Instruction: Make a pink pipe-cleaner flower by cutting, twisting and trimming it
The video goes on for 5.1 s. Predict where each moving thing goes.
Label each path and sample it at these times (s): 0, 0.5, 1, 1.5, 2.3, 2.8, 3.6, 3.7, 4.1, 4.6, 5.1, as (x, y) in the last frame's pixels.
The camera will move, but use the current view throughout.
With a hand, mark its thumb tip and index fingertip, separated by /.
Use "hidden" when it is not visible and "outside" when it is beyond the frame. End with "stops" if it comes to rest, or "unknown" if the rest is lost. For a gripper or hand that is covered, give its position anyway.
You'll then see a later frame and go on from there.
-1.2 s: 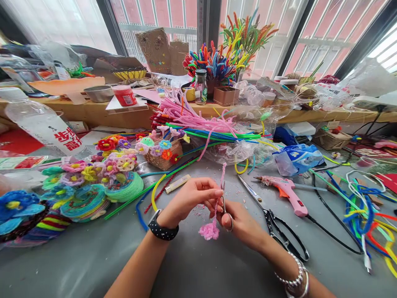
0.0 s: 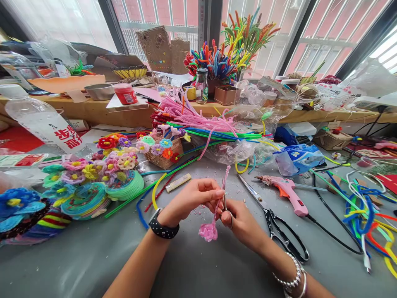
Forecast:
small silver scissors: (225, 201) (225, 202) (226, 201) (226, 198) (226, 196) (228, 196) (229, 194) (228, 194) (230, 195) (231, 193) (235, 190)
left hand: (225, 194)/(220, 202) (225, 192)/(220, 200) (226, 193)/(221, 202) (226, 193)/(222, 201) (227, 193)/(222, 201) (229, 197)/(223, 205) (229, 198)/(222, 205) (229, 198)/(223, 205) (230, 199)/(223, 205) (231, 201)/(224, 208) (229, 196)/(227, 205)
right hand: (226, 214)/(220, 222) (217, 211)/(224, 220) (220, 212)/(224, 221) (223, 209)/(226, 221) (221, 205)/(224, 217) (222, 204)/(222, 215) (222, 202)/(223, 217) (222, 202)/(225, 217) (229, 206)/(221, 216) (226, 202)/(227, 215) (236, 197)/(229, 214)

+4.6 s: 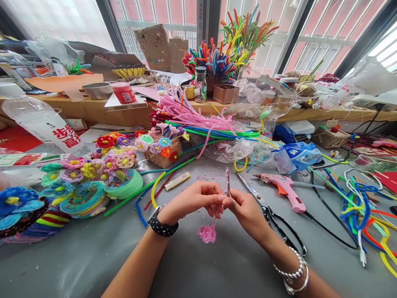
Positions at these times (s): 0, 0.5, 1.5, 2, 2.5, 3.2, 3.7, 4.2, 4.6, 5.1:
pink pipe-cleaner flower: (208, 233) (211, 227) (209, 229) (211, 230) (211, 227) (210, 224) (209, 226) (208, 227) (207, 229) (207, 226)
right hand: (224, 199)/(225, 213) (234, 195)/(227, 211) (227, 199)/(224, 214) (225, 195)/(228, 211) (229, 194)/(226, 211) (229, 196)/(223, 211) (222, 198)/(222, 212) (225, 199)/(222, 212) (227, 194)/(230, 209) (224, 199)/(220, 213)

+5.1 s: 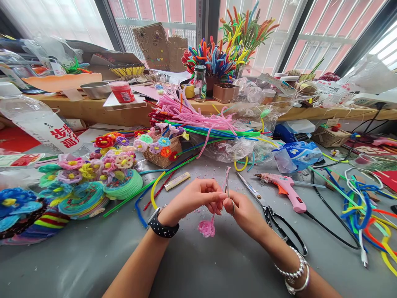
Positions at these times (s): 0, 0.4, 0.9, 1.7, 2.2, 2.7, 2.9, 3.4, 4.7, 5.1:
pink pipe-cleaner flower: (207, 227) (208, 227) (205, 230) (210, 198) (214, 161) (214, 154) (207, 154) (200, 154) (201, 148) (201, 143)
small silver scissors: (228, 192) (228, 189) (230, 189) (241, 181) (233, 186) (229, 189) (230, 189) (223, 195) (216, 202) (225, 193)
left hand: (228, 195)/(222, 201) (227, 193)/(220, 200) (227, 196)/(221, 203) (211, 172)/(213, 178) (212, 173)/(215, 175) (223, 179)/(216, 170) (216, 171)/(216, 177) (210, 170)/(208, 174) (210, 173)/(211, 169) (205, 169)/(206, 166)
right hand: (224, 200)/(220, 213) (224, 197)/(224, 212) (228, 199)/(224, 212) (234, 186)/(230, 202) (224, 194)/(224, 208) (215, 200)/(217, 204) (216, 199)/(219, 205) (223, 207)/(217, 217) (210, 218)/(226, 226) (213, 208)/(218, 216)

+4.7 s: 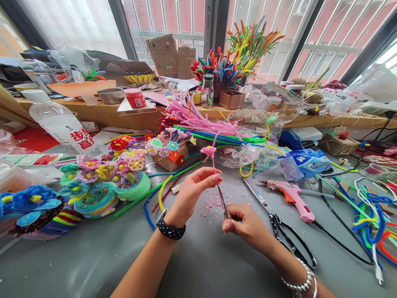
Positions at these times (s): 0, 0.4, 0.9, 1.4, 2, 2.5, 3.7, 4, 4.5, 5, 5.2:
pink pipe-cleaner flower: (210, 153) (210, 148) (236, 170) (233, 166) (237, 171) (236, 170) (229, 165) (234, 168) (233, 168) (235, 165) (231, 161)
small silver scissors: (224, 206) (233, 198) (230, 205) (233, 198) (233, 201) (233, 199) (231, 200) (234, 197) (235, 195) stops
left hand: (219, 178)/(219, 173) (213, 173)/(214, 171) (232, 200)/(231, 203) (230, 193)/(228, 195) (232, 197)/(230, 200) (232, 197)/(230, 200) (228, 190)/(227, 198) (230, 193)/(227, 201) (231, 193)/(227, 199) (231, 195)/(228, 199) (229, 191)/(228, 198)
right hand: (219, 222)/(233, 232) (221, 213)/(225, 221) (223, 222)/(223, 226) (223, 208)/(228, 216) (222, 212)/(225, 216) (224, 208)/(229, 216) (225, 218)/(233, 223) (228, 214)/(229, 217) (228, 203)/(244, 218) (230, 199)/(242, 215) (231, 206)/(229, 212)

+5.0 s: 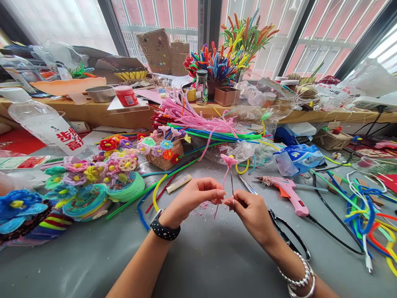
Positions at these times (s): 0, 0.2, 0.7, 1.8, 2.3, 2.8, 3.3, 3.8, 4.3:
pink pipe-cleaner flower: (229, 162) (225, 158) (230, 162) (227, 163) (222, 162) (222, 164) (205, 158) (200, 151) (204, 156)
small silver scissors: (233, 190) (230, 191) (228, 195) (225, 200) (226, 197) (227, 198) (230, 194) (230, 198) (227, 195)
left hand: (225, 193)/(222, 197) (223, 189)/(222, 196) (225, 191)/(224, 200) (227, 195)/(222, 199) (226, 194)/(222, 198) (226, 197)/(221, 200) (206, 174)/(208, 175) (199, 170)/(201, 172) (195, 165)/(196, 168)
right hand: (225, 197)/(237, 213) (225, 205)/(224, 210) (226, 207)/(223, 216) (222, 212)/(218, 215) (220, 205)/(227, 221) (220, 208)/(228, 219) (219, 204)/(227, 209) (229, 194)/(227, 194) (223, 198)/(223, 199)

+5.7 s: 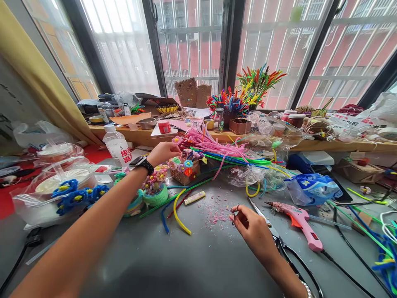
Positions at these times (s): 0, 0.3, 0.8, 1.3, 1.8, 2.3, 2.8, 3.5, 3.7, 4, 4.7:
pink pipe-cleaner flower: (177, 142) (181, 146) (175, 145) (178, 151) (181, 156) stops
small silver scissors: (236, 214) (235, 214) (234, 215) (230, 216) (230, 214) (228, 216) (237, 206) (235, 211) (233, 213) (233, 212) (238, 209)
single pink pipe cleaner: (223, 161) (223, 161) (223, 161) (223, 161) (223, 161) (223, 161) (223, 161) (227, 152) (228, 151) (229, 148) (231, 136)
right hand: (233, 216)/(232, 215) (234, 216)/(230, 216) (233, 218)/(230, 216) (232, 220)/(228, 218) (231, 220)/(228, 218) (230, 219)/(229, 219) (237, 212)/(237, 223) (237, 216)/(237, 223) (237, 217)/(236, 224) (236, 218)/(235, 223) (245, 216)/(243, 220)

